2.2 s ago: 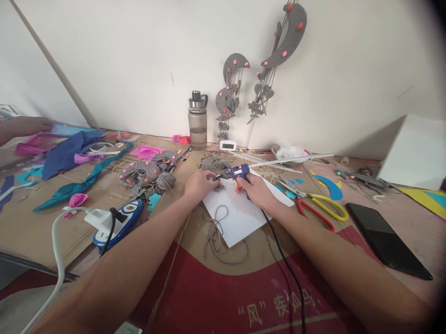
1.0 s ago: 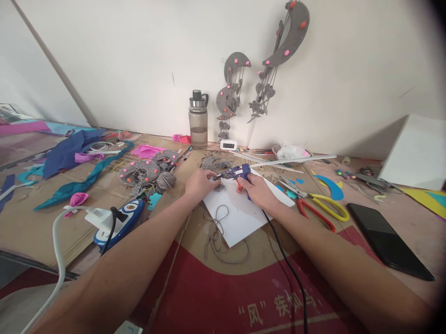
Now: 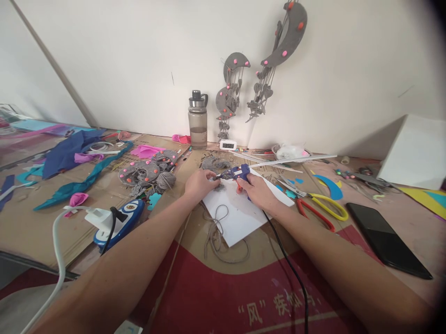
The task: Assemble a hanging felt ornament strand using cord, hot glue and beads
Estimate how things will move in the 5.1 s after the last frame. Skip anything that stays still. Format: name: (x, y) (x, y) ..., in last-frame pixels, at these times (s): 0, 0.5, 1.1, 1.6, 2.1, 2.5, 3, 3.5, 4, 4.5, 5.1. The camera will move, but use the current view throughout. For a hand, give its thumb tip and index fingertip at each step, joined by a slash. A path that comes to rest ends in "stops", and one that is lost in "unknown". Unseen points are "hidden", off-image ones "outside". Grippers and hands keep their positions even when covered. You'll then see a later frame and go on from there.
blue hot glue gun: (239, 171) (240, 171) (242, 171) (241, 171) (240, 171) (241, 170) (254, 165) (266, 180) (266, 192) (263, 193) (263, 197)
left hand: (220, 181)/(216, 177) (220, 181)/(215, 177) (220, 181)/(215, 177) (220, 181)/(215, 177) (220, 181)/(215, 177) (220, 181)/(215, 177) (211, 173)/(210, 173) (204, 169)/(206, 171) (203, 171)/(205, 170) (204, 172)/(204, 171) (205, 174)/(205, 173)
right hand: (239, 179)/(240, 190) (239, 179)/(239, 190) (241, 178)/(241, 189) (239, 177)/(239, 188) (239, 178)/(239, 189) (240, 177)/(241, 188) (252, 169)/(249, 179) (265, 182)/(265, 188) (262, 197)/(266, 204) (263, 199)/(267, 200) (265, 202)/(271, 201)

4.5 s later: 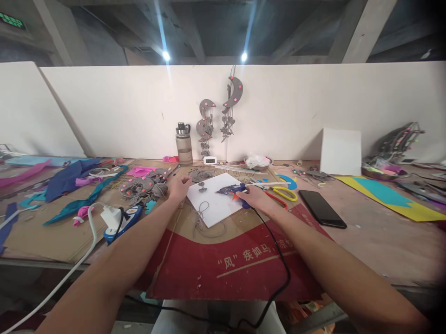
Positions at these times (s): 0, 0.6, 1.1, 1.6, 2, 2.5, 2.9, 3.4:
blue hot glue gun: (236, 189) (236, 192) (235, 193) (234, 183) (232, 176) (233, 175) (227, 176) (228, 177)
left hand: (191, 181)/(192, 180) (192, 182)/(192, 182) (193, 183)/(193, 183) (197, 182)/(197, 184) (204, 209)/(206, 198) (211, 203)/(211, 196) (210, 197)/(206, 192) (214, 180)/(211, 184)
right hand: (236, 193)/(240, 195) (237, 194)/(243, 194) (236, 202)/(244, 193) unknown

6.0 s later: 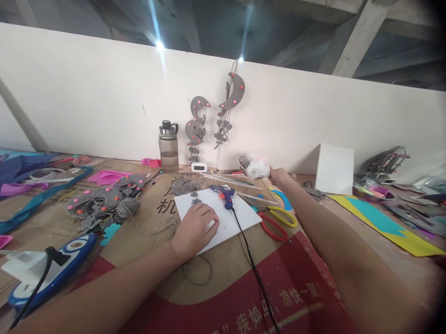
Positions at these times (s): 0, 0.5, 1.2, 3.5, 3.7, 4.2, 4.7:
metal bowl with yarn and crumpled plastic: (255, 168) (245, 185) (221, 229) (256, 179) stops
clear bag of pink beads: hidden hidden (215, 207) (224, 209) (230, 218) (247, 219) (239, 241)
clear bag of orange beads: hidden hidden (209, 215) (208, 211) (213, 225) (226, 236) (202, 217)
left hand: (218, 221)/(218, 224) (203, 196)/(202, 198) (203, 205)/(203, 204) (210, 199)/(204, 209) (219, 211)/(212, 217) (228, 236)/(226, 231) (207, 199)/(204, 199)

